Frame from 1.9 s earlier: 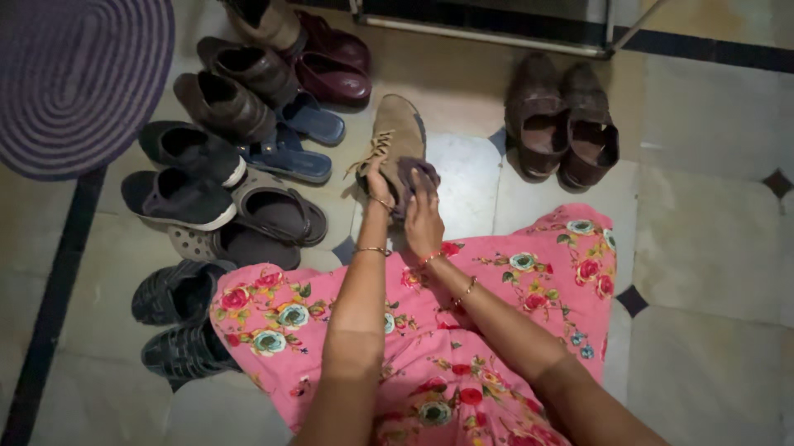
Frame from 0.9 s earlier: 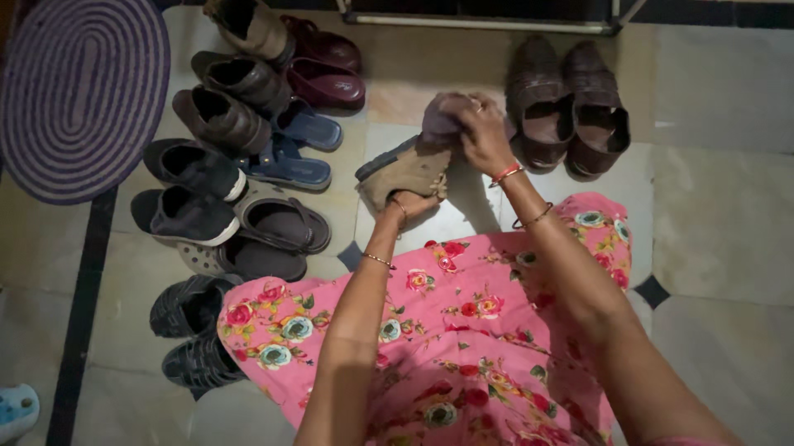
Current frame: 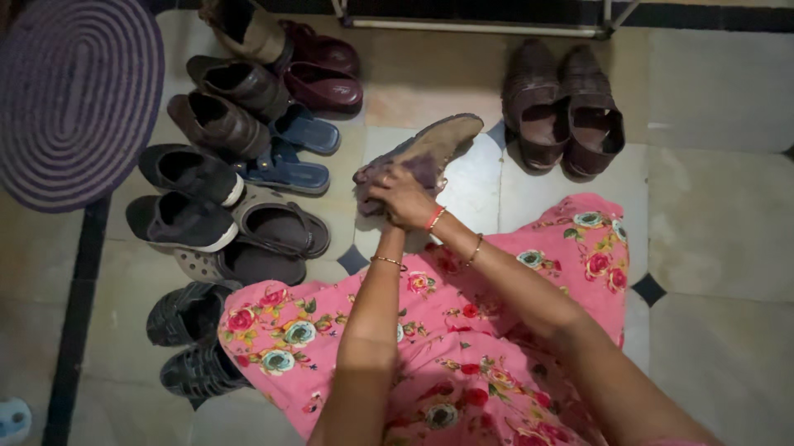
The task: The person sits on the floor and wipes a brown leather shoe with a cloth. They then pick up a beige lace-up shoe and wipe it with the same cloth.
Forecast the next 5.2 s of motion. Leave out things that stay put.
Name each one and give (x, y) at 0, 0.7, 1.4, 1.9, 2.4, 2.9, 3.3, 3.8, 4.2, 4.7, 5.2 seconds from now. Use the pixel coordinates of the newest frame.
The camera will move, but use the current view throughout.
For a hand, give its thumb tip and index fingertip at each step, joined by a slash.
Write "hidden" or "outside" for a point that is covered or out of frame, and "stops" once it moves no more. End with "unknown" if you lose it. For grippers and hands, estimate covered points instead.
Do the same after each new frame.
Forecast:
beige lace-up shoe: (424, 157) (406, 162) (406, 168) (411, 168) (411, 164) (406, 168) (405, 168) (419, 164) (418, 166) (411, 167) (409, 171)
dark purple-brown cloth: (403, 177) (408, 157) (418, 146) (369, 192) (376, 187) (421, 153) (441, 136) (386, 174) (371, 189) (444, 139) (434, 131)
left hand: (420, 187)/(405, 166) (424, 188)/(421, 182) (425, 189)/(419, 192) (412, 192)/(399, 177) (421, 182)/(415, 164) (425, 189)/(416, 188) (424, 189)/(421, 199) (433, 191)/(421, 195) (427, 194)/(406, 188) (432, 192)/(424, 202) (430, 191)/(426, 193)
right hand: (391, 212)/(370, 195) (417, 177)/(397, 166) (425, 170)/(406, 155) (366, 207)/(347, 200) (388, 198)/(371, 194) (436, 168)/(416, 157) (461, 137)/(442, 131) (393, 187)/(377, 168) (383, 211)/(361, 197) (461, 157)/(449, 139) (442, 155)/(430, 134)

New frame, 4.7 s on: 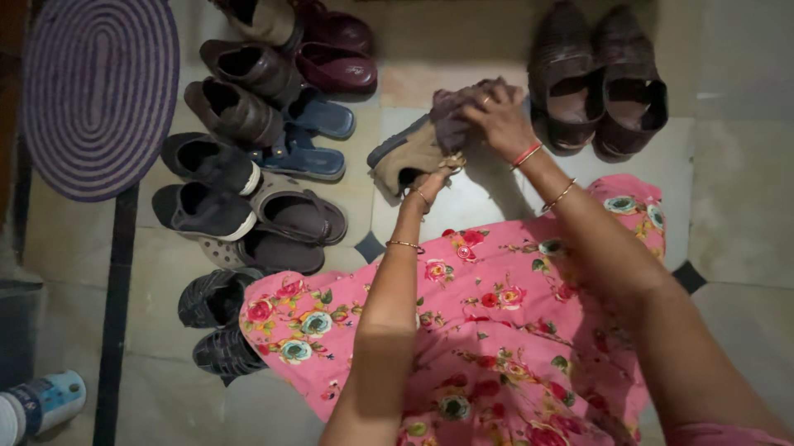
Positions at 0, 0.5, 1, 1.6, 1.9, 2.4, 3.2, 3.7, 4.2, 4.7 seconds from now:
dark purple-brown cloth: (460, 113) (449, 105) (394, 155) (386, 166) (415, 141) (470, 99) (386, 153) (383, 157) (435, 121) (456, 82)
left hand: (450, 168)/(443, 178) (448, 167)/(445, 168) (434, 157)/(413, 134) (437, 160)/(417, 138) (448, 162)/(438, 157) (451, 165)/(447, 176) (434, 170)/(421, 157) (427, 164)/(416, 155) (453, 163)/(450, 156) (439, 136)/(446, 138)
right hand: (479, 132)/(465, 112) (458, 130)/(445, 107) (403, 171)/(383, 148) (400, 186)/(379, 173) (426, 158)/(415, 134) (492, 119)/(475, 83) (375, 193)/(365, 188) (384, 198)/(372, 193) (452, 146)/(432, 124) (470, 108)/(458, 81)

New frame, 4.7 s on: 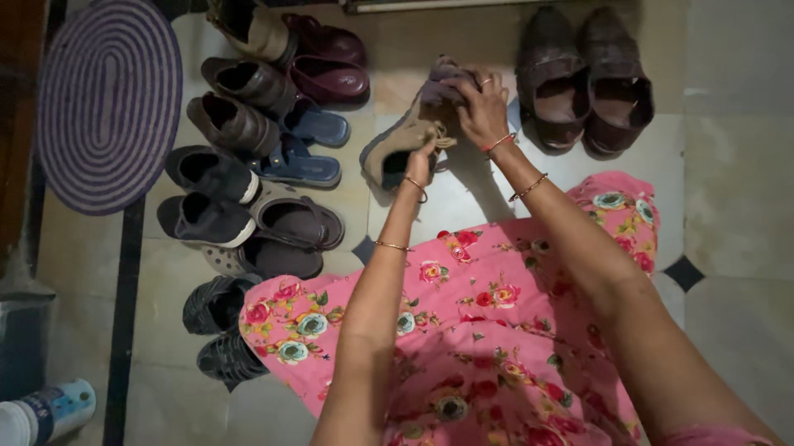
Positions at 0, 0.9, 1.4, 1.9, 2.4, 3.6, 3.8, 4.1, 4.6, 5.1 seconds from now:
beige lace-up shoe: (411, 136) (431, 138) (428, 140) (432, 137) (434, 135) (432, 137) (429, 136) (415, 133) (409, 138) (411, 143)
dark purple-brown cloth: (445, 84) (419, 124) (422, 79) (421, 102) (431, 127) (453, 96) (454, 114) (434, 147) (419, 125) (403, 74)
left hand: (432, 137)/(440, 139) (398, 132)/(423, 116) (406, 132)/(423, 119) (410, 133)/(425, 121) (408, 132)/(428, 117) (407, 131)/(427, 119) (397, 132)/(421, 118) (372, 134)/(405, 119) (402, 137)/(408, 126) (403, 138)/(414, 130)
right hand: (460, 109)/(447, 83) (425, 143)/(423, 124) (431, 94)/(426, 65) (422, 116)/(423, 101) (432, 141)/(441, 134) (453, 110)/(462, 92) (460, 131)/(466, 109) (439, 161)/(449, 136) (426, 136)/(433, 111) (410, 93)/(399, 59)

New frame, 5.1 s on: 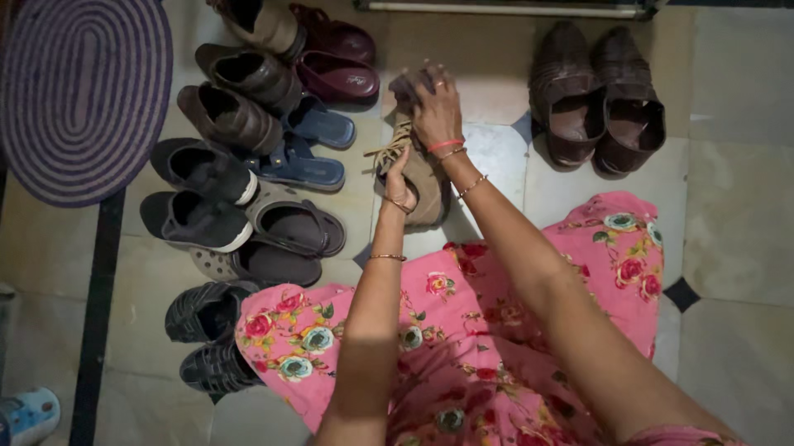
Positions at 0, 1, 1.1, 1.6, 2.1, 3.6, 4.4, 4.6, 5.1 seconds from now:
beige lace-up shoe: (413, 155) (414, 151) (414, 149) (414, 154) (416, 162) (404, 153) (423, 146) (432, 152) (463, 161)
dark purple-brown cloth: (412, 87) (423, 196) (420, 191) (422, 109) (402, 88) (411, 186) (419, 91) (440, 81) (480, 96)
left hand: (405, 150)/(417, 142) (394, 151)/(413, 146) (398, 151)/(416, 148) (407, 152)/(415, 141) (407, 150)/(418, 142) (388, 163)/(402, 156) (439, 145)/(428, 141) (451, 146)/(447, 140) (490, 152)/(483, 130)
right hand: (418, 106)/(409, 72) (433, 212)/(427, 182) (432, 202)/(425, 176) (431, 127)/(431, 93) (412, 102)/(396, 80) (422, 200)/(415, 174) (434, 102)/(429, 79) (452, 86)/(452, 74) (485, 102)/(486, 84)

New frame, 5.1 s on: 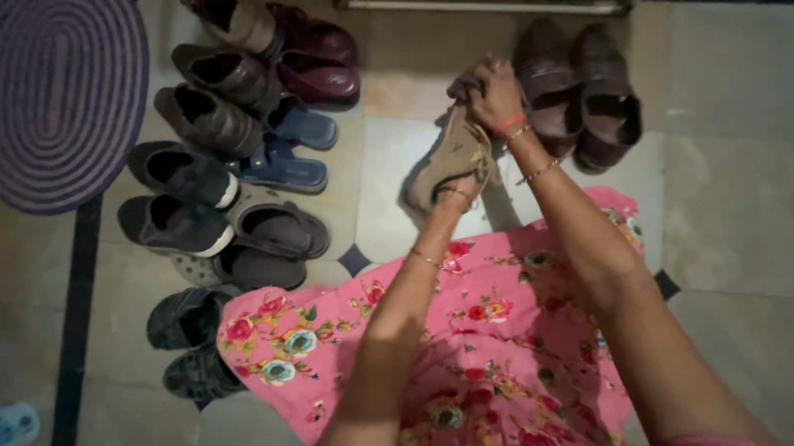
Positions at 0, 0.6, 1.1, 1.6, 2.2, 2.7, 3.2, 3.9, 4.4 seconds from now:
beige lace-up shoe: (453, 151) (445, 165) (452, 159) (457, 157) (447, 153) (435, 159) (434, 146) (427, 144) (420, 145)
dark purple-brown cloth: (469, 85) (473, 137) (432, 170) (405, 173) (406, 170) (455, 115) (406, 162) (415, 134) (419, 116)
left hand: (479, 140)/(472, 120) (461, 179)/(462, 164) (435, 164)/(433, 153) (403, 166)/(398, 164) (447, 161)/(443, 151) (461, 164)/(459, 159) (450, 153)/(452, 153) (442, 151)/(449, 150) (436, 149)/(442, 146)
right hand: (474, 91)/(474, 73) (460, 153)/(449, 131) (408, 193)/(390, 173) (387, 208)/(388, 202) (415, 189)/(409, 178) (453, 119)/(460, 100) (432, 188)/(408, 170) (424, 156)/(405, 149) (423, 137)/(411, 130)

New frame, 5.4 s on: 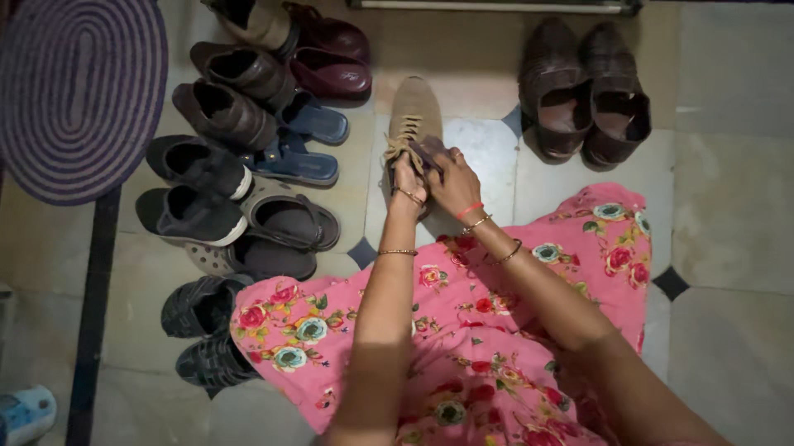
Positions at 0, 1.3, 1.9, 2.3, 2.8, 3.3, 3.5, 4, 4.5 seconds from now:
dark purple-brown cloth: (427, 152) (434, 130) (431, 125) (423, 96) (434, 151) (429, 146) (435, 122) (426, 91) (433, 137)
right hand: (435, 172)/(432, 153) (432, 145)/(433, 125) (436, 136)/(433, 111) (433, 109)/(426, 83) (439, 170)/(443, 149) (435, 155)/(436, 136) (438, 127)/(440, 108) (433, 107)/(426, 74) (439, 161)/(437, 139)

